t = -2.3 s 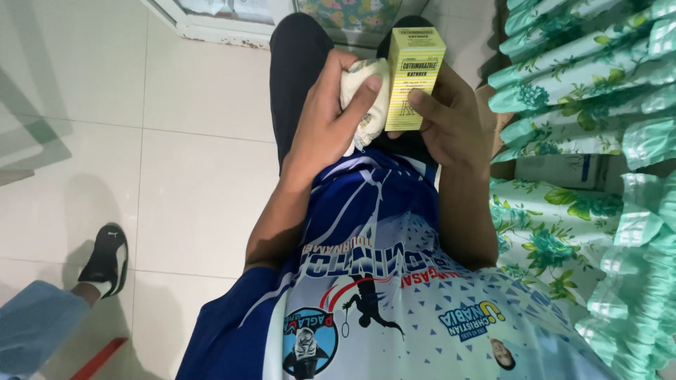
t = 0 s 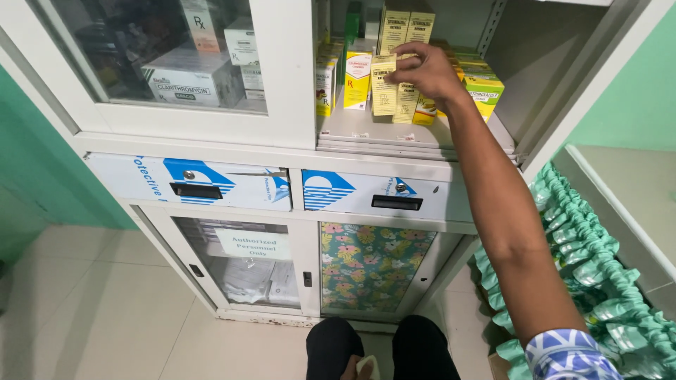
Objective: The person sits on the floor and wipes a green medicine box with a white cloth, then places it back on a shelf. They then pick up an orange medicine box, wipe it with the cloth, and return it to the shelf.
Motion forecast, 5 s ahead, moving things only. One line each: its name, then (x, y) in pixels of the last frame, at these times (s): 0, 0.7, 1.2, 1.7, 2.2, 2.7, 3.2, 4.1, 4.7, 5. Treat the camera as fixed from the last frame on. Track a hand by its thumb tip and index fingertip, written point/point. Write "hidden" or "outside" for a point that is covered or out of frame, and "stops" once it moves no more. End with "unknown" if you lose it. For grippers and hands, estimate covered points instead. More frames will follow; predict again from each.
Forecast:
pale yellow medicine box: (384, 84) (387, 97) (389, 106) (409, 108) hidden hidden hidden hidden hidden hidden
white cloth: hidden hidden outside (374, 374) (515, 338) outside outside (540, 350) outside outside
right hand: (393, 84)/(392, 57) (391, 103)/(400, 69) (381, 109)/(402, 79) (428, 174)/(449, 143) (570, 312)/(608, 299) outside outside (586, 366)/(615, 328) outside/(537, 376) outside

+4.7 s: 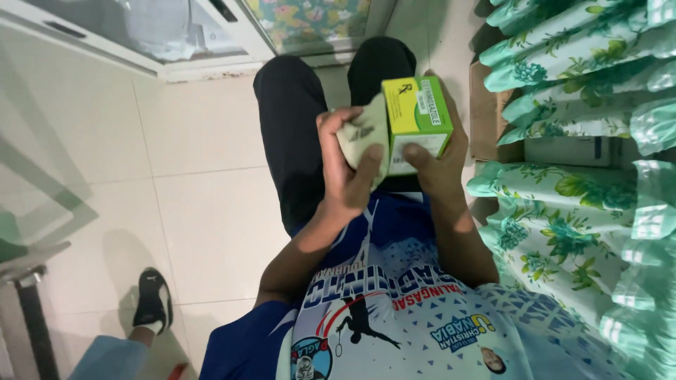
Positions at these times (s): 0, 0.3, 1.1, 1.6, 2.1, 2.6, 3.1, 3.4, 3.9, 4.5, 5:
white cloth: (364, 138) (358, 151) (332, 137) (332, 148) (336, 151) (333, 143) (334, 143) (337, 144) (341, 144) (348, 144) (349, 144)
green and yellow Cotrimoxazole box: (416, 122) (383, 139) (340, 190) (330, 192) (360, 171) (303, 223) (327, 196) (323, 199) (306, 201) (323, 191) (324, 192)
left hand: (382, 145)/(360, 110) (381, 157)/(355, 119) (344, 138)/(322, 106) (347, 154)/(323, 117) (351, 155)/(331, 119) (363, 156)/(326, 115) (360, 160)/(332, 115) (360, 161)/(336, 116) (372, 157)/(332, 117) (381, 160)/(339, 119) (380, 161)/(342, 118)
right hand: (405, 154)/(436, 81) (417, 128)/(419, 106) (404, 148)/(416, 109) (386, 151)/(406, 104) (397, 147)/(424, 101) (395, 159)/(412, 94) (390, 163)/(416, 90) (390, 163)/(416, 90) (397, 154)/(438, 67) (412, 163)/(423, 76) (410, 163)/(417, 81)

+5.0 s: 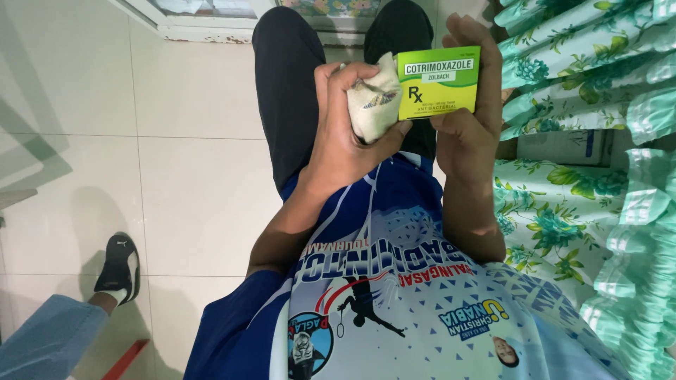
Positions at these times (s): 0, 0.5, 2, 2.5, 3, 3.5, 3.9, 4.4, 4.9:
white cloth: (373, 101) (362, 89) (341, 91) (342, 90) (346, 90) (351, 90) (343, 86) (336, 89) (336, 92)
green and yellow Cotrimoxazole box: (438, 82) (431, 74) (398, 85) (398, 85) (402, 84) (406, 82) (399, 72) (394, 76) (392, 83)
left hand: (401, 126)/(371, 68) (385, 111)/(362, 58) (369, 98)/(363, 52) (372, 98)/(362, 54) (374, 101)/(364, 58) (379, 100)/(369, 56) (372, 88)/(360, 49) (365, 94)/(355, 49) (355, 96)/(359, 60)
right hand: (437, 129)/(465, 30) (432, 113)/(456, 33) (428, 105)/(450, 38) (428, 110)/(439, 56) (432, 110)/(448, 64) (434, 100)/(445, 62) (431, 81)/(447, 35) (463, 74)/(457, 60) (454, 82)/(467, 22)

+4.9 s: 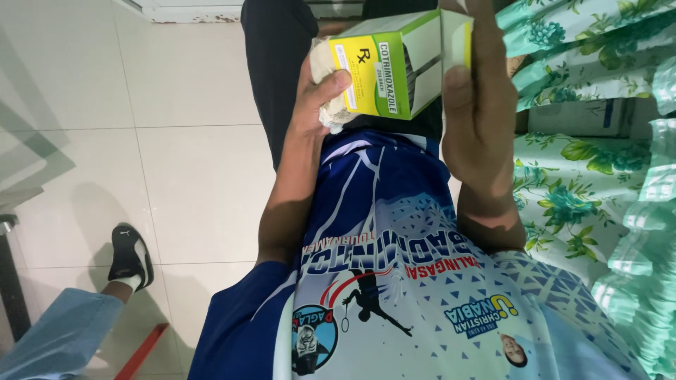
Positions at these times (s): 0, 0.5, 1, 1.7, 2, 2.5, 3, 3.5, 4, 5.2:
white cloth: (327, 78) (333, 79) (337, 83) (353, 94) (313, 82) (362, 97) (337, 87) (329, 97) (363, 126) (355, 114)
green and yellow Cotrimoxazole box: (387, 68) (388, 68) (392, 64) (424, 88) (381, 108) (432, 102) (395, 111) (397, 105) (424, 75) (414, 82)
left hand: (348, 82)/(352, 41) (361, 83)/(354, 31) (369, 85)/(356, 36) (375, 87)/(371, 51) (338, 80)/(311, 38) (390, 108)/(371, 63) (370, 87)/(350, 51) (346, 101)/(323, 54) (388, 133)/(373, 80) (383, 124)/(355, 72)
right hand: (454, 66)/outside (418, 78)/(440, 7) (389, 87)/(446, 8) (420, 99)/(433, 62) (371, 118)/(389, 53) (442, 83)/(438, 30) (399, 118)/(418, 17) (395, 141)/(420, 23) (414, 89)/outside (407, 103)/(443, 13)

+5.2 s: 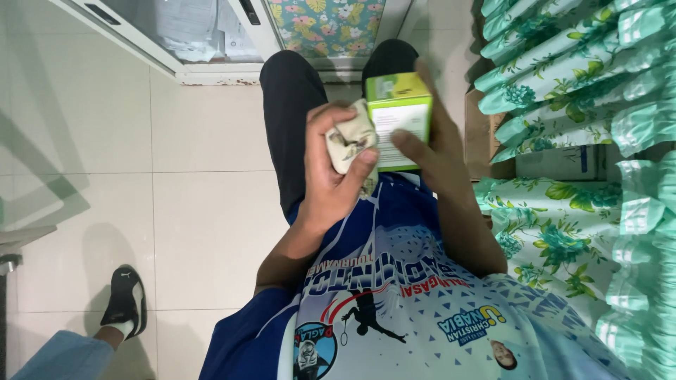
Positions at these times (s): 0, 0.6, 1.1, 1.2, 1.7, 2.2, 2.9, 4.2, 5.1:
green and yellow Cotrimoxazole box: (399, 121) (396, 120) (411, 119) (401, 119) (409, 144) (393, 116) (398, 117) (403, 130) (398, 135)
left hand: (374, 150)/(351, 112) (369, 152)/(353, 113) (375, 153)/(366, 115) (368, 159)/(360, 117) (354, 135)/(342, 101) (355, 145)/(348, 111) (348, 134)/(346, 106) (361, 135)/(352, 106) (354, 123)/(350, 99)
right hand: (394, 138)/(418, 72) (397, 130)/(414, 72) (404, 146)/(433, 63) (395, 139)/(423, 68) (415, 175)/(410, 88) (379, 142)/(422, 65) (443, 101)/(415, 73) (402, 147)/(414, 89) (387, 174)/(406, 85)

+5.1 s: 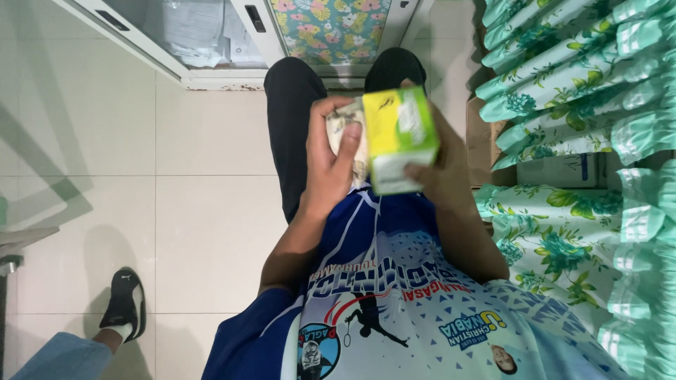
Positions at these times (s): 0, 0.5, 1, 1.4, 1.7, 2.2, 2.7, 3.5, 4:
white cloth: (346, 139) (349, 141) (322, 135) (323, 120) (362, 144) (347, 151) (370, 165) (366, 160) (374, 148)
green and yellow Cotrimoxazole box: (400, 139) (417, 140) (377, 146) (399, 134) (407, 92) (395, 107) (423, 104) (402, 94) (416, 51)
left hand: (358, 127)/(354, 104) (360, 128)/(356, 103) (315, 124)/(315, 101) (302, 115)/(304, 90) (356, 120)/(353, 97) (340, 128)/(334, 103) (382, 161)/(376, 107) (381, 147)/(366, 108) (388, 145)/(372, 104)
right hand: (389, 177)/(408, 92) (440, 161)/(424, 115) (414, 146)/(409, 84) (422, 152)/(437, 102) (411, 127)/(468, 99) (414, 140)/(453, 98) (440, 131)/(470, 53) (358, 131)/(447, 69) (369, 90)/(467, 21)

